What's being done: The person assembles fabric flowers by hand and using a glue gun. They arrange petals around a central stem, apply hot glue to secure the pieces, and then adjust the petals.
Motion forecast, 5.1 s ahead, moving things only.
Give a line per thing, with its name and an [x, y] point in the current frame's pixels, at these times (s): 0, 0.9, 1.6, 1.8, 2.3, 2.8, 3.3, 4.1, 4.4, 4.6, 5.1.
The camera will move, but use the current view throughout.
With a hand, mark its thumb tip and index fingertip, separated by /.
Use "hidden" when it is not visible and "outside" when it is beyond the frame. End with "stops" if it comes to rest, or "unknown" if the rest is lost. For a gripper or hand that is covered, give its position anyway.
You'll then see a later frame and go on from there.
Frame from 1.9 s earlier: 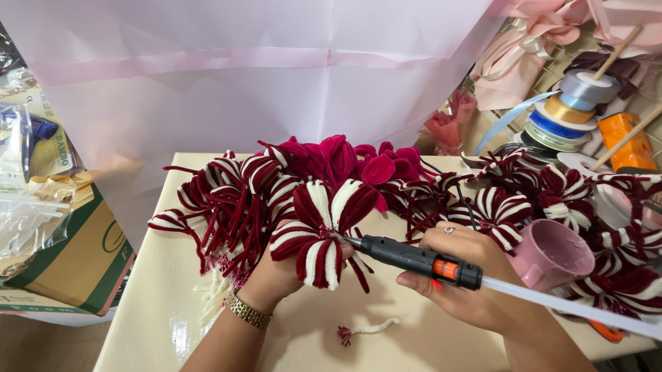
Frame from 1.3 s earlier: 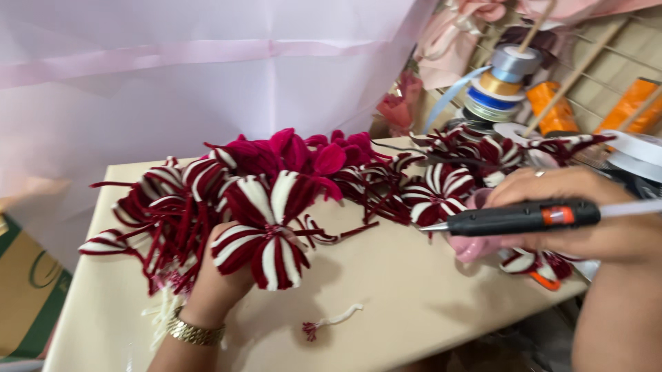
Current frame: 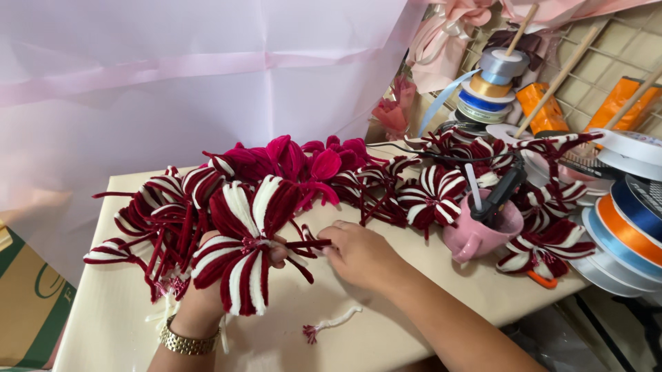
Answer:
burgundy and white striped flower: [248, 244] [253, 241] [255, 241] [255, 239] [245, 232] [257, 235] [274, 246] [276, 249] [279, 248] stops
wide striped petal with stem: hidden [348, 190] [347, 186] [348, 177] [342, 196] [366, 239] [315, 214] [310, 227] stops
striped petal with stem: hidden [327, 235] [318, 223] stops
striped petal with stem: [308, 238] [311, 253] [311, 253] [311, 253] [311, 253] [311, 253] [311, 253] hidden hidden hidden hidden
left hand: [279, 301]/[281, 298] [275, 303]/[277, 300] [259, 308]/[263, 304] [249, 310]/[253, 306] [261, 301]/[264, 297] [265, 290]/[269, 286] [243, 293]/[247, 289] [238, 292]/[241, 288] [237, 291]/[240, 287] stops
right hand: [327, 248]/[323, 241] [343, 249]/[346, 224] [361, 188]/[360, 177] [353, 187]/[356, 173] [357, 224]/[364, 229] [374, 257]/[372, 232] [303, 239]/[309, 210] [296, 250]/[301, 231] [303, 247]/[303, 235] [304, 253]/[303, 241] [311, 252]/[308, 237]

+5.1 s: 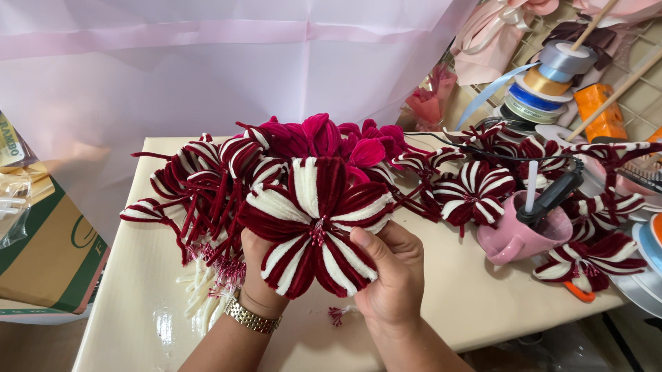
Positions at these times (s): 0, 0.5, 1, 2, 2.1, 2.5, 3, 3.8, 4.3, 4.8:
burgundy and white striped flower: [319, 227] [318, 230] [318, 228] [355, 213] [361, 214] [359, 224] [352, 232] [370, 245] stops
wide striped petal with stem: [365, 207] [364, 207] [368, 209] [387, 188] [390, 188] [382, 197] [372, 226] hidden hidden hidden
left hand: [261, 262]/[264, 259] [260, 258]/[263, 254] [259, 254]/[263, 250] [316, 230]/[332, 225] [315, 239]/[345, 229] [340, 226]/[350, 217] [347, 234]/[341, 218] [329, 256]/[361, 254] [336, 252]/[362, 253] [341, 251]/[360, 253]
right hand: [358, 234]/[356, 219] [360, 231]/[354, 216] [366, 237]/[361, 202] [392, 195]/[390, 175] [395, 195]/[394, 173] [386, 206]/[384, 178] [381, 234]/[372, 213] [403, 275]/[392, 261] [401, 274]/[387, 258] [398, 271]/[386, 257]

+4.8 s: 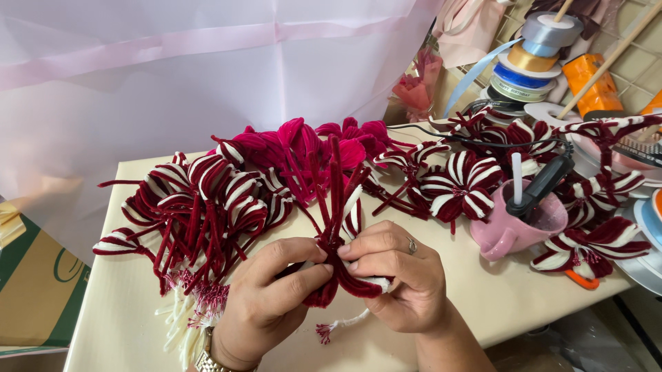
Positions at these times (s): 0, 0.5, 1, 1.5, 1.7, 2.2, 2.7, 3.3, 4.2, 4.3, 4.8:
left hand: [308, 269]/[327, 270] [311, 269]/[326, 269] [311, 267]/[326, 264] [313, 265]/[325, 261] [315, 265]/[324, 263] [316, 267]/[328, 263] [319, 262]/[325, 254] [317, 251]/[307, 251] [318, 256]/[322, 245] [300, 263]/[323, 247] [312, 258]/[328, 255]
right hand: [362, 291]/[353, 273] [360, 286]/[352, 271] [362, 286]/[352, 268] [360, 281]/[354, 267] [360, 276]/[357, 267] [358, 286]/[347, 269] [355, 278]/[348, 263] [346, 268]/[345, 258] [355, 274]/[350, 262] [357, 278]/[351, 264] [363, 279]/[358, 269]

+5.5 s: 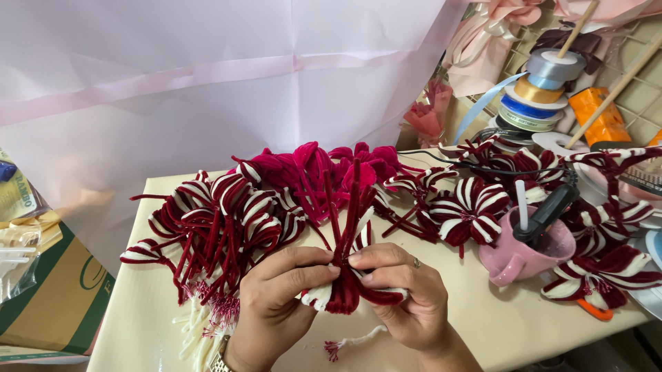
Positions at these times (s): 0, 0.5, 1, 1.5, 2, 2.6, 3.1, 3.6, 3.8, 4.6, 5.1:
left hand: [328, 276]/[338, 270] [326, 277]/[338, 276] [322, 275]/[338, 271] [319, 278]/[338, 275] [315, 280]/[338, 276] [318, 278]/[338, 274] [314, 280]/[338, 275] [310, 281]/[337, 274] [302, 288]/[336, 274] stops

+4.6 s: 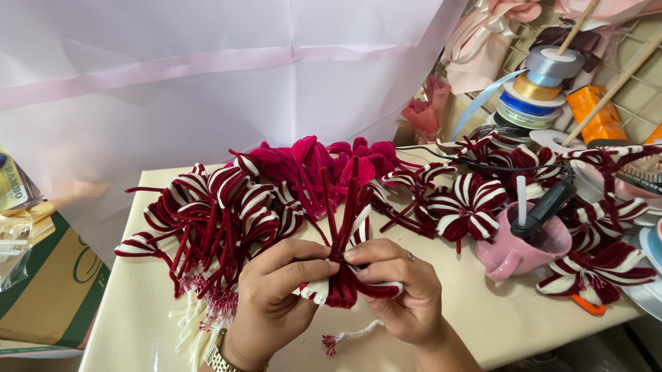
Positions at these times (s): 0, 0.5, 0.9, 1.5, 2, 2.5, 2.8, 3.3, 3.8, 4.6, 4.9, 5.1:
left hand: [301, 283]/[337, 266] [304, 282]/[337, 267] [312, 275]/[337, 267] [312, 276]/[337, 267] [317, 271]/[337, 267] [314, 274]/[337, 267] [313, 275]/[337, 268] [309, 277]/[337, 267] [309, 275]/[336, 266] [333, 268]/[331, 261] [292, 227]/[324, 248] [302, 248]/[317, 236]
right hand: [365, 290]/[362, 280] [364, 291]/[362, 280] [365, 291]/[363, 281] [365, 291]/[363, 282] [365, 291]/[363, 281] [364, 290]/[363, 281] [364, 290]/[363, 281] [364, 291]/[362, 280] [364, 289]/[362, 280] [359, 274]/[358, 260] [358, 250]/[354, 221] [365, 243]/[361, 218]

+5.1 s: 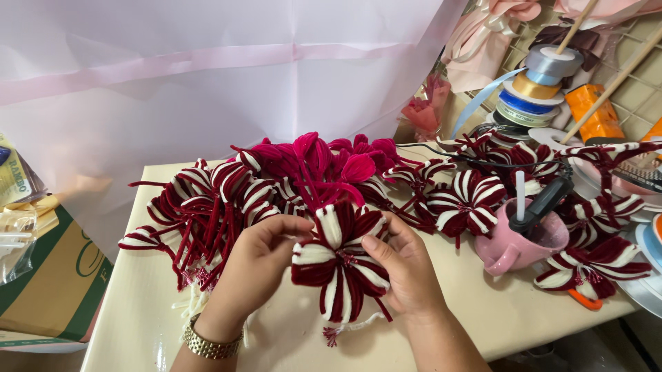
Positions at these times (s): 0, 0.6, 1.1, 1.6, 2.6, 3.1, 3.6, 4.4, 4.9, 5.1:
burgundy and white striped flower: [342, 258] [340, 259] [335, 255] [373, 271] [403, 287] [390, 281] [379, 279] stops
left hand: [303, 242]/[318, 231] [321, 263]/[332, 249] [308, 237]/[312, 242] [291, 223]/[292, 243] [321, 249]/[327, 253] [333, 256]/[308, 276] [345, 294]/[343, 278] [331, 270]/[304, 266] [334, 266]/[330, 262] [330, 259]/[330, 261]
right hand: [365, 237]/[361, 213] [358, 241]/[355, 219] [371, 238]/[370, 217] [394, 233]/[373, 211] [397, 234]/[380, 233] [379, 241]/[358, 227] [371, 238]/[353, 228] stops

